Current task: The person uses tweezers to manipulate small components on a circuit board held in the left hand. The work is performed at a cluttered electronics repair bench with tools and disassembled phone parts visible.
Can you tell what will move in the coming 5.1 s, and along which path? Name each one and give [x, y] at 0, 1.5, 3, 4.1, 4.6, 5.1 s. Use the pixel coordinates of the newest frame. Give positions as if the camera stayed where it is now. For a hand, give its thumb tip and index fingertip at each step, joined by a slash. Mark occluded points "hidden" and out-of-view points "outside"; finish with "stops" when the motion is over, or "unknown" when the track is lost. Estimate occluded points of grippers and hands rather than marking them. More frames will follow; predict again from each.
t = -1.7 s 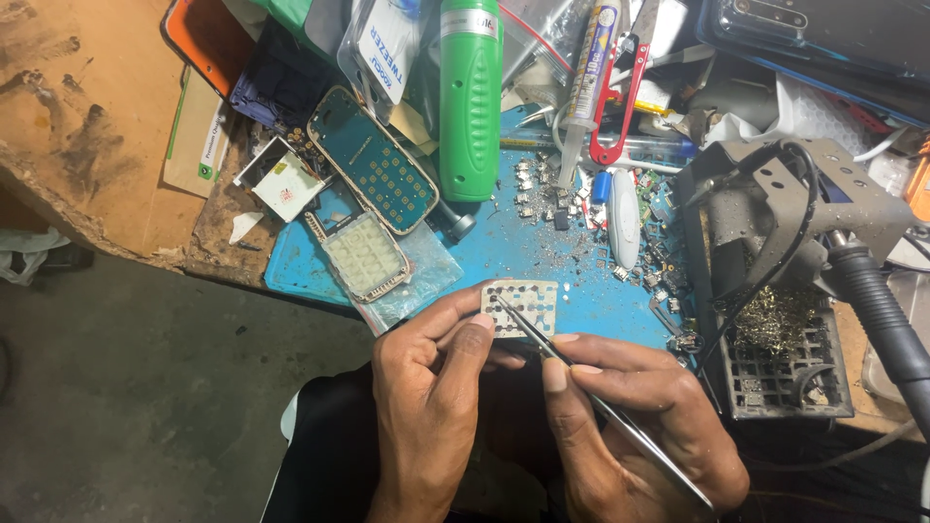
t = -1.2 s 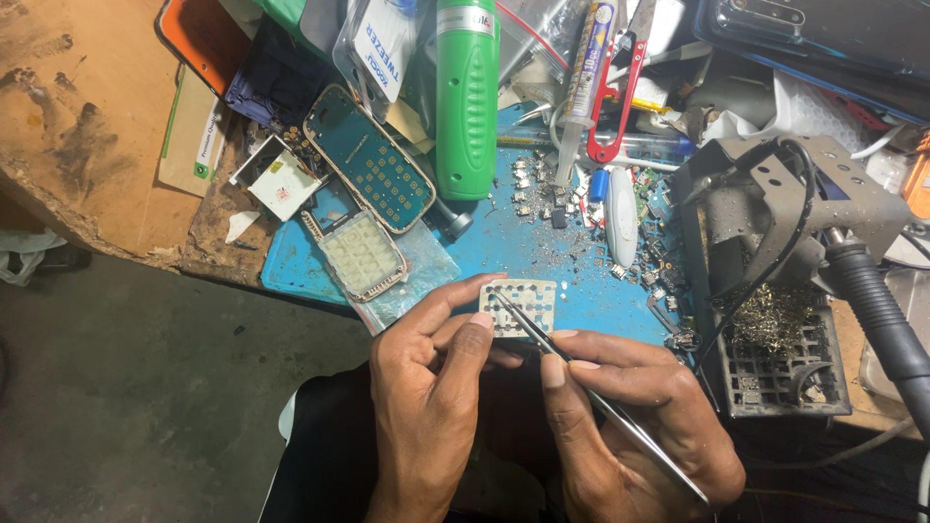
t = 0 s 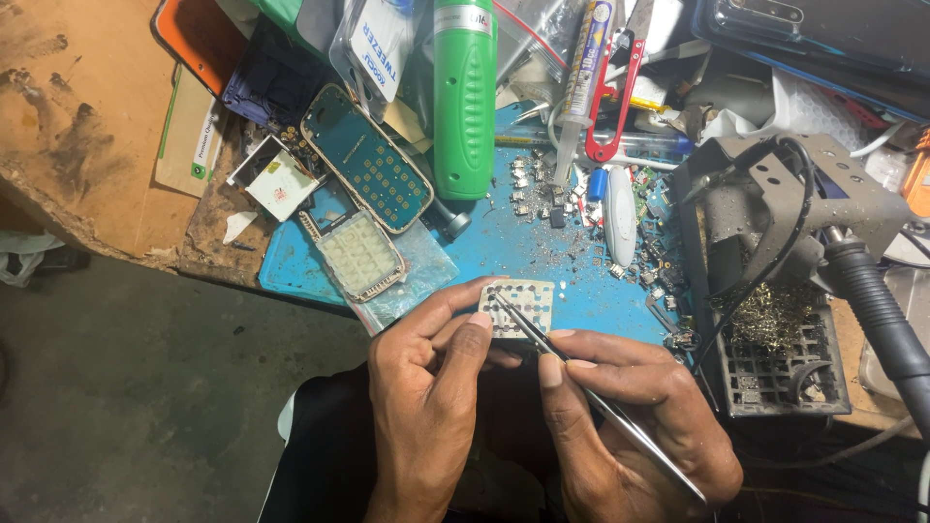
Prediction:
metal tweezers: [599, 397] [607, 401] [615, 403] [647, 408] [638, 403] [647, 405]
left hand: [481, 318]/[501, 285] [481, 320]/[497, 287] [481, 318]/[498, 286] [477, 314]/[511, 301] [491, 317]/[501, 319] [497, 323]/[499, 311]
right hand: [551, 363]/[575, 369] [562, 364]/[586, 370] [567, 363]/[596, 369] [603, 361]/[631, 375] [599, 362]/[623, 372] [604, 361]/[631, 382]

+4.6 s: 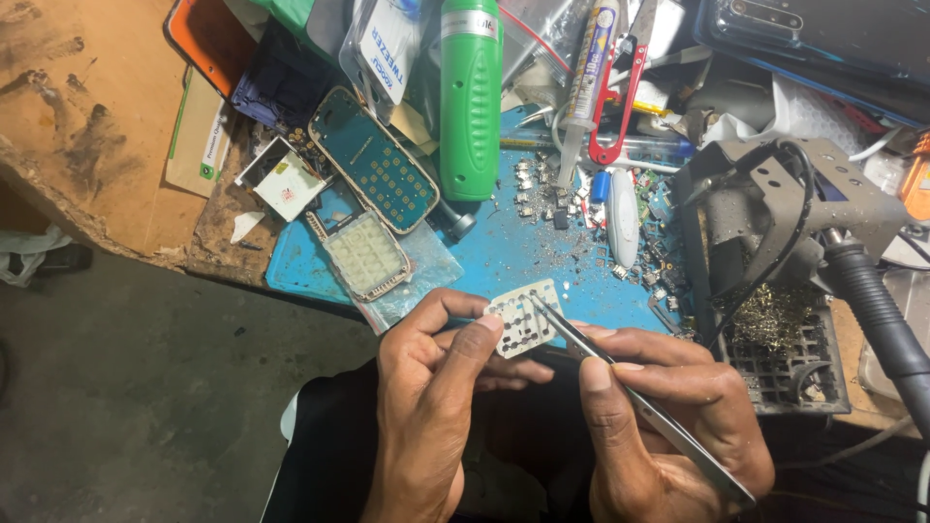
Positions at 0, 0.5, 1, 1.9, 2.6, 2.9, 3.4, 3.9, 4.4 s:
left hand: [494, 317]/[503, 319] [499, 322]/[501, 311] [509, 326]/[515, 300] [507, 316]/[517, 294] stops
right hand: [600, 361]/[624, 371] [605, 360]/[632, 381] [602, 360]/[625, 380] [579, 370]/[609, 376] stops

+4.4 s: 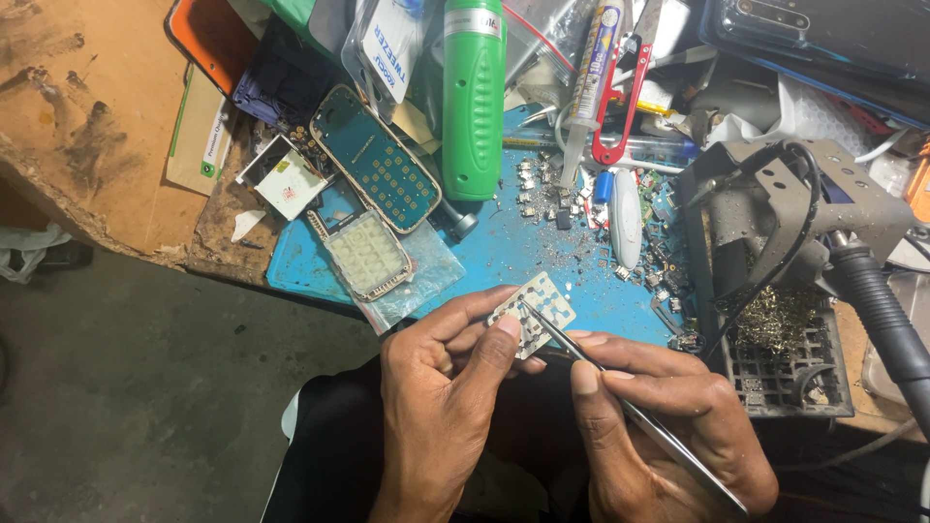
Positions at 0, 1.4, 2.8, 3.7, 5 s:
white keypad dome sheet: [530, 314] [532, 315] [532, 316] [533, 317] [497, 304]
metal tweezers: [634, 407] [632, 412] [641, 409] [639, 412] [676, 413]
left hand: [516, 317]/[526, 293] [515, 316]/[528, 293] [514, 319]/[525, 291] [514, 319]/[525, 291] [479, 306]/[486, 264]
right hand: [585, 368]/[613, 375] [580, 371]/[610, 378] [591, 373]/[623, 380] [592, 373]/[622, 376] [626, 365]/[657, 374]

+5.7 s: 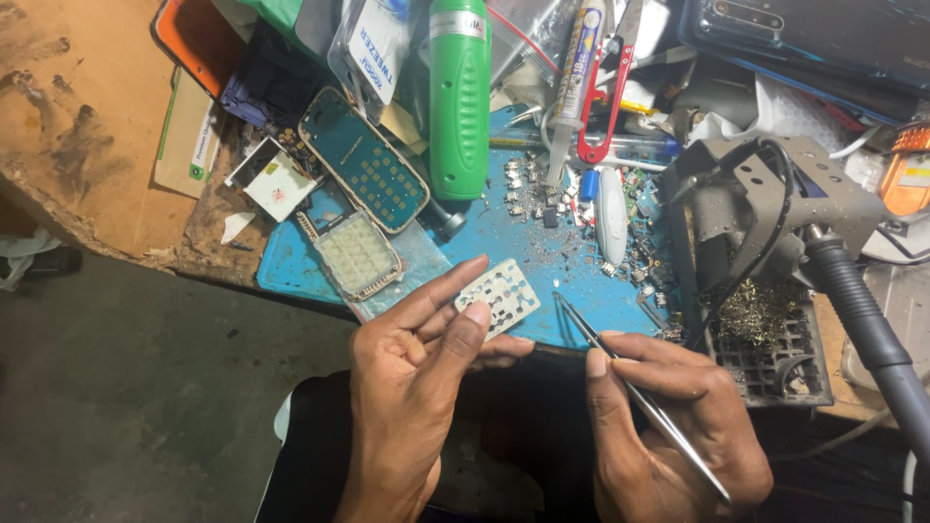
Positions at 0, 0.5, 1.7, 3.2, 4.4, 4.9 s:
metal tweezers: [642, 398] [642, 400] [626, 405] [632, 409] [621, 416] [631, 403]
tiny metal dome contact: [555, 293] [555, 297] [524, 304] hidden hidden hidden
left hand: [483, 305]/[485, 261] [464, 298]/[488, 266] [473, 310]/[504, 274] [479, 308]/[502, 271] [501, 316]/[495, 277] [478, 309]/[501, 276]
right hand: [601, 358]/[623, 366] [601, 357]/[622, 371] [582, 369]/[609, 378] [582, 377]/[614, 384] [574, 383]/[610, 387] [591, 371]/[620, 377]

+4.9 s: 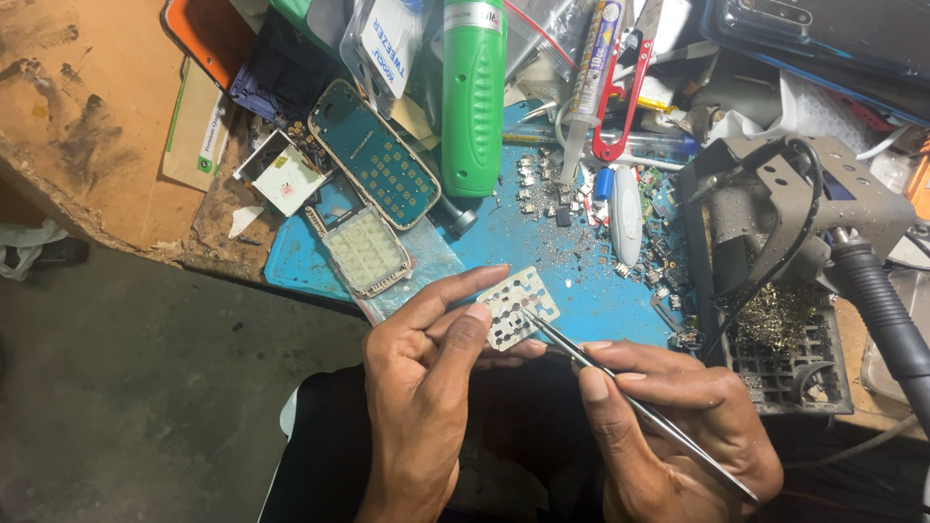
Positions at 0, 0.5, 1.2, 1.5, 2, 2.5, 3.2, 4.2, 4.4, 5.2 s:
metal tweezers: [639, 405] [639, 402] [665, 400] [658, 399] [652, 404] [639, 413] [646, 414] [644, 414] [645, 414] [652, 412]
right hand: [598, 372]/[628, 379] [600, 367]/[629, 377] [621, 358]/[652, 378] [620, 361]/[652, 378] [614, 360]/[643, 373] [593, 368]/[626, 378] [602, 372]/[632, 383] [598, 374]/[628, 381] [598, 372]/[628, 379] [608, 368]/[635, 378]

